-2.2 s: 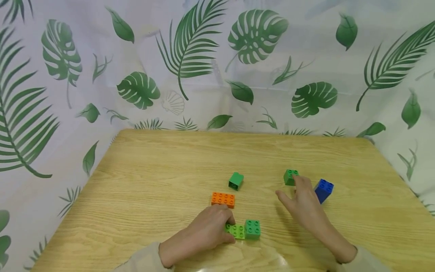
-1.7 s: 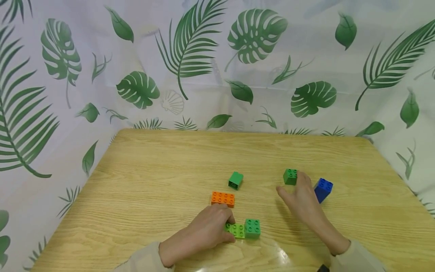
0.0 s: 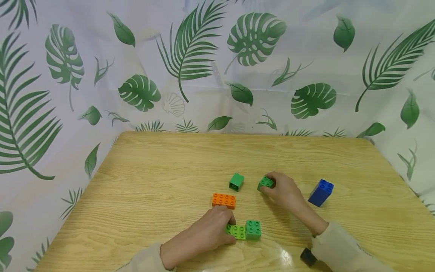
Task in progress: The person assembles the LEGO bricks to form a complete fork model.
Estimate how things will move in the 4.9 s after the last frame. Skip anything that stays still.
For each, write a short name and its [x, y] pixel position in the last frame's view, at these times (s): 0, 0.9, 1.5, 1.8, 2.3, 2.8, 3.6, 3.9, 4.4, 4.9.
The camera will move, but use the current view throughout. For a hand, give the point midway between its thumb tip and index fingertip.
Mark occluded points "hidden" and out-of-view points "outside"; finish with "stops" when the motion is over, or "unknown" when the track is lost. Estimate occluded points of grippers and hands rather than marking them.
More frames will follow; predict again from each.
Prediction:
green square brick: [265, 184] [260, 189] [242, 206] [237, 216] [235, 224] [234, 227] stops
left hand: [241, 227] [240, 226] [224, 223] stops
right hand: [265, 180] [259, 183] [243, 198] [239, 208] [237, 216] [236, 220] [237, 222] [237, 224] [237, 222] [256, 217]

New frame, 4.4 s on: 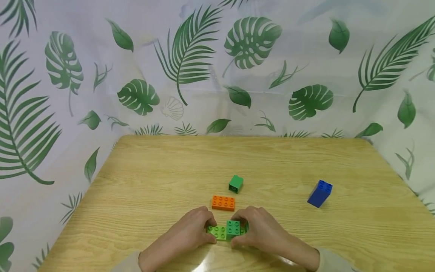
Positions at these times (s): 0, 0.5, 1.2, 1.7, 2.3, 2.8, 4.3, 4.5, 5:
green square brick: [236, 184] [236, 184] [236, 184] [236, 184] [236, 184] [236, 184] [231, 186] [229, 185] [220, 182]
left hand: [223, 226] [223, 226] [222, 220] [229, 175] [239, 169] [243, 172] [239, 180] [238, 182] [230, 179]
right hand: [237, 224] [256, 218] [255, 223] stops

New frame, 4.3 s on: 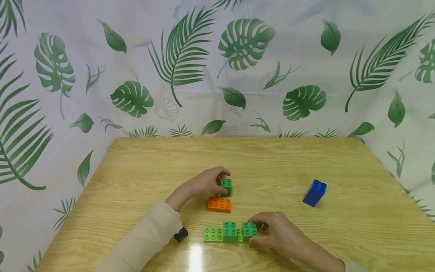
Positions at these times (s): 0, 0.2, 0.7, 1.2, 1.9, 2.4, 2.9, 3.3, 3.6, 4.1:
green square brick: [226, 187] [225, 186] [216, 183] [202, 191] [202, 217] [207, 228] [209, 228] stops
left hand: [234, 181] [233, 182] [226, 180] [214, 187] [214, 212] [218, 223] [219, 223] [220, 222] stops

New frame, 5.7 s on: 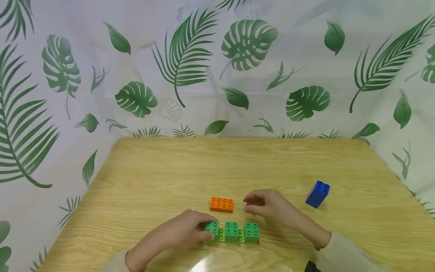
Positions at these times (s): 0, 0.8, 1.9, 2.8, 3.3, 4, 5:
green square brick: [232, 231] [232, 231] [232, 231] [231, 232] [233, 220] [238, 173] [235, 176]
green square brick: [212, 230] [212, 230] [212, 230] [212, 230] [214, 219] [220, 170] [219, 174]
green square brick: [251, 232] [251, 232] [251, 232] [251, 231] [254, 221] [257, 172] [251, 176]
long lime green plate: [232, 237] [231, 238] [231, 238] [232, 238] [233, 228] [238, 180] [234, 184]
orange 2x4 plate: [222, 205] [221, 204] [233, 185] stops
left hand: [224, 224] [220, 228] [223, 226] [224, 226] [226, 214] [230, 170] [229, 171]
right hand: [248, 200] [233, 198] [245, 182] [251, 228] [254, 216] [258, 173] [253, 175]

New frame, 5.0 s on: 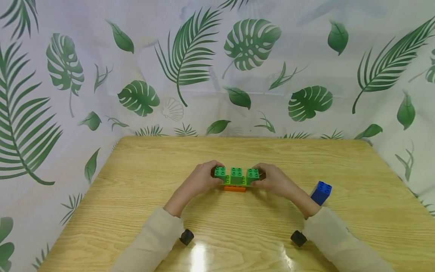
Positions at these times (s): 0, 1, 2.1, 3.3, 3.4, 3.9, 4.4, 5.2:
left hand: [230, 171] [231, 174] [237, 180] [235, 177] [234, 176] [228, 175] stops
right hand: [255, 175] [250, 177] [249, 180] [249, 180] [249, 180] [251, 173] [294, 171] [318, 186]

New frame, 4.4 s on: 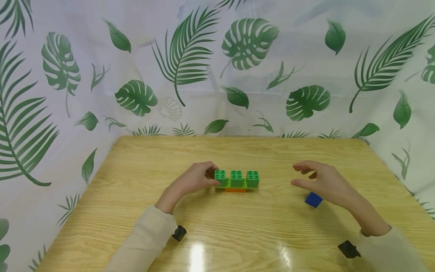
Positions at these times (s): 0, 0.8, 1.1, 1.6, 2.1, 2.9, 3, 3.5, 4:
tall blue brick: [314, 199] [316, 194] [303, 196] [277, 201] [253, 202] [235, 205] stops
right hand: [292, 171] [316, 185] [304, 187] [278, 193] [255, 195] [238, 198] [239, 195] [255, 170] [251, 175]

